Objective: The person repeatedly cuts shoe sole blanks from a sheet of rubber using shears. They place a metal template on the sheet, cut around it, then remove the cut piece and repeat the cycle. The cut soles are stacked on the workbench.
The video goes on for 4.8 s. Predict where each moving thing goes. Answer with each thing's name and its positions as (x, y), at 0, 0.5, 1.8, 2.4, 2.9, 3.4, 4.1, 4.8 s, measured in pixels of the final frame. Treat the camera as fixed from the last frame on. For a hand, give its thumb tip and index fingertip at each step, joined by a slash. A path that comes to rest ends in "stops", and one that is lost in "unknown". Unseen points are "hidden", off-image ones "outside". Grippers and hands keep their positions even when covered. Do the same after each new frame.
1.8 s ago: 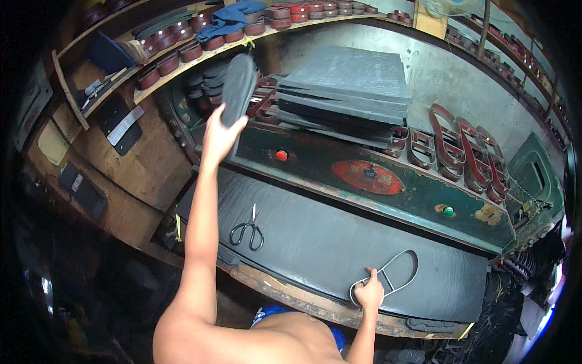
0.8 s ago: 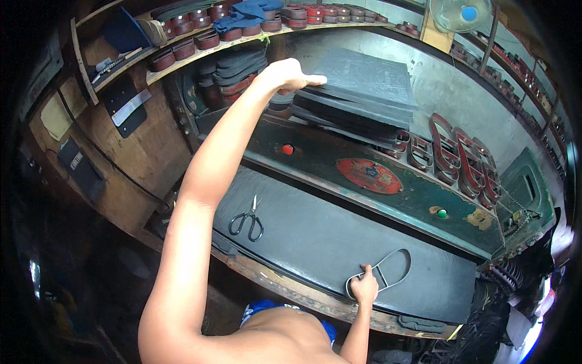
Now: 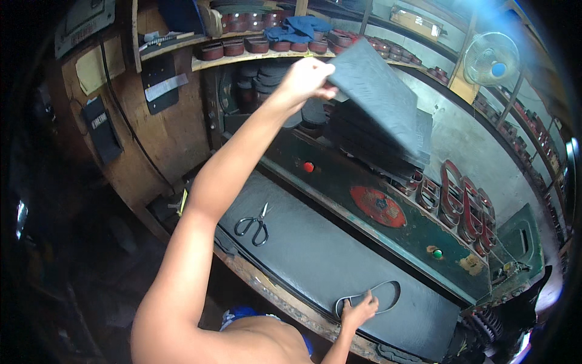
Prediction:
gray rubber sheet: (377, 94) (291, 253) (345, 274) stops
sole-shaped metal cutting die: (370, 300) (370, 304) (358, 281) (355, 284) (357, 284) (359, 278) stops
left hand: (332, 70)/(331, 74) (246, 276)/(245, 274) (323, 303)/(341, 280) unknown
right hand: (349, 305)/(372, 294) (352, 318)/(375, 306) (344, 320)/(365, 294) (338, 324)/(360, 298) (336, 329)/(366, 301) (346, 319)/(373, 289) (345, 318)/(368, 287) (345, 317)/(369, 286)

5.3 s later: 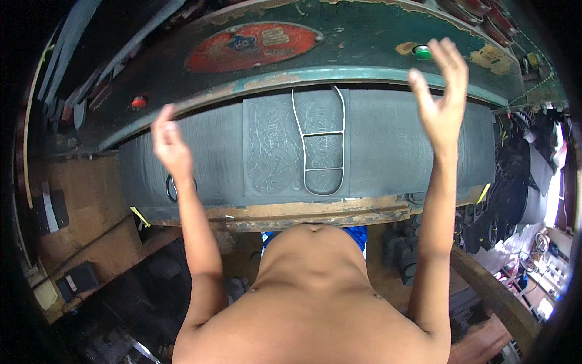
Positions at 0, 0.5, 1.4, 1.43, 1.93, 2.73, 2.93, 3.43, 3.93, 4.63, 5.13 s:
sole-shaped metal cutting die: (322, 136) (322, 136) (322, 136) (322, 136) (322, 136) (322, 136) (322, 136) (322, 136) (322, 136) (329, 158) (352, 222)
sliding press bed with gray mat: (307, 153) (307, 153) (307, 153) (307, 153) (307, 153) (265, 131) (264, 128) (271, 116) (265, 116) (300, 157) (300, 157)
left hand: (172, 122)/(172, 107) (121, 123)/(97, 131) (142, 131)/(118, 129) (142, 131)/(119, 129) (146, 131)/(121, 127) (250, 206)/(246, 198) (250, 203)/(248, 198) (254, 188)/(252, 183) (249, 190)/(245, 183) (285, 181)/(293, 181) (317, 252)/(315, 223)
right hand: (411, 74)/(430, 44) (457, 59)/(482, 34) (469, 100)/(494, 72) (469, 100)/(494, 72) (466, 97)/(492, 71) (346, 206)/(362, 185) (346, 199)/(363, 179) (350, 188)/(365, 162) (343, 190)/(355, 165) (315, 218)/(320, 187) (328, 238)/(349, 235)

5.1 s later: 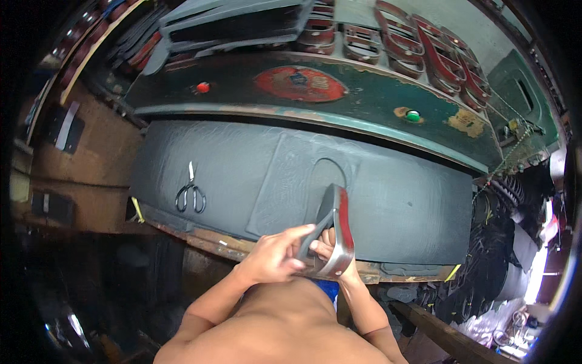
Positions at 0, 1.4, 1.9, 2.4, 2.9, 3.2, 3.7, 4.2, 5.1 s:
gray rubber sheet: (303, 189) (312, 198) (305, 225) (308, 230) (308, 234) (309, 234) (310, 233) (311, 232) (306, 197)
sole-shaped metal cutting die: (335, 232) (399, 227) stops
black-handled scissors: (191, 191) (195, 186) (245, 202) (286, 213) (300, 208) (300, 208) (299, 207) (299, 202) (216, 203)
gray rubber sole blank: (317, 227) (227, 159) stops
left hand: (299, 251)/(303, 227) (199, 197)/(195, 195) (255, 205)/(261, 196) (292, 217)/(300, 210) (304, 213)/(311, 205) (304, 211)/(311, 205) (305, 209)/(311, 205) (302, 206)/(308, 205) (225, 199)/(231, 187)
right hand: (311, 244)/(329, 248) (301, 260)/(309, 253) (307, 290)/(306, 271) (314, 190)/(324, 175) (320, 191)/(327, 181) (319, 190)/(325, 182) (320, 190)/(325, 183) (320, 190)/(324, 184) (349, 174)/(354, 165)

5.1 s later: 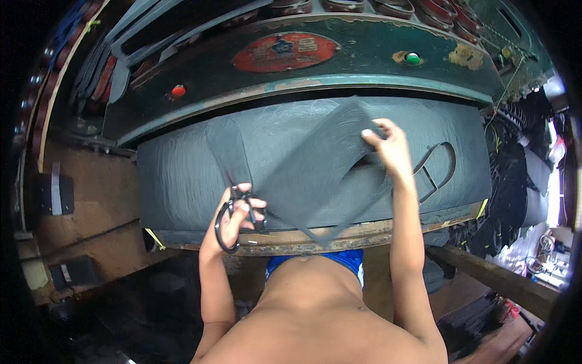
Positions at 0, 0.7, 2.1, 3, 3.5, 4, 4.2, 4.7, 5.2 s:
gray rubber sheet: (327, 171) (286, 189) (289, 201) (325, 168) (330, 165) stops
sole-shaped metal cutting die: (431, 173) (431, 173) (431, 173) (431, 173) (428, 174) (411, 147) (350, 165) (336, 184) (339, 185)
black-handled scissors: (236, 209) (276, 210) (308, 177) (208, 205) (200, 207) stops
left hand: (244, 201)/(246, 186) (277, 193)/(287, 197) (316, 169)/(320, 173) (210, 209)/(201, 199) (288, 225)/(268, 196) (278, 204)/(266, 186) (275, 200)/(263, 179) (292, 208)/(286, 203) (286, 211)/(281, 207)
right hand: (364, 135)/(366, 124) (348, 171)/(353, 160) (317, 163)/(321, 154) (282, 223)/(274, 207) (408, 162)/(426, 170) (411, 178)/(414, 175) (375, 194)/(372, 190) (368, 209)/(399, 180) (360, 212)/(389, 181)

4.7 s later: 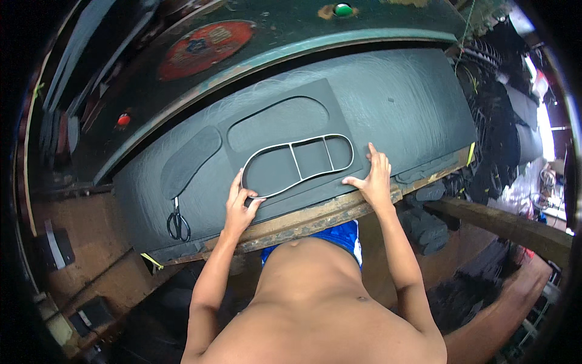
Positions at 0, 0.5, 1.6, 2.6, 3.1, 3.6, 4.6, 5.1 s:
sole-shaped metal cutting die: (296, 164) (300, 163) (298, 161) (299, 155) (295, 151) stops
left hand: (262, 199)/(254, 195) (257, 203)/(250, 201) (257, 203)/(237, 192) (257, 209)/(246, 190) (250, 210)/(240, 197) (239, 200)/(228, 182) (115, 200)/(100, 205) (119, 221)/(106, 229)
right hand: (340, 181)/(366, 143) (332, 186)/(356, 147) (339, 183)/(361, 144) (335, 187)/(357, 152) (332, 184)/(358, 149) (344, 176)/(357, 147) (358, 86)/(396, 56) (366, 91)/(410, 65)

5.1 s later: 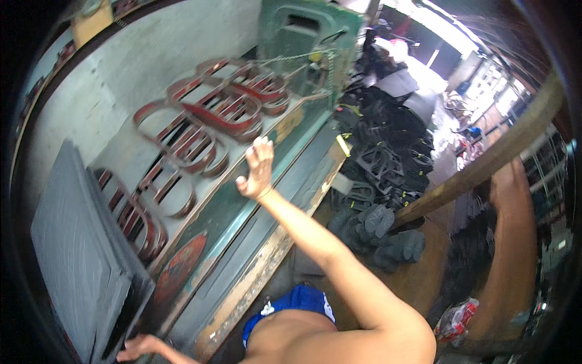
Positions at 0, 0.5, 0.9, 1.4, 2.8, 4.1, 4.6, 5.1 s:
gray rubber sheet: (224, 246) (224, 246) (224, 246) (224, 246) (224, 246) (222, 226) (346, 106) hidden
sole-shaped metal cutting die: (223, 243) (223, 243) (223, 243) (223, 243) (223, 243) (335, 213) (356, 232) (299, 223)
gray rubber sole blank: hidden hidden hidden hidden (214, 239) (343, 206) (359, 228) (287, 218)
sliding press bed with gray mat: (259, 246) (259, 246) (259, 246) (224, 290) (210, 280) (256, 217) stops
left hand: (124, 345)/(116, 354) (127, 341)/(118, 354) (150, 351)/(141, 350) (207, 334)/(207, 331) (202, 331)/(204, 329) (224, 268)/(216, 259) (323, 112)/(321, 121) (282, 237)/(280, 232)
right hand: (237, 180)/(249, 147) (240, 173)/(253, 141) (249, 184)/(250, 163) (265, 280)/(257, 264) (266, 278)/(263, 266) (366, 187)/(347, 180) (388, 215)/(371, 204) (306, 201)/(301, 200)

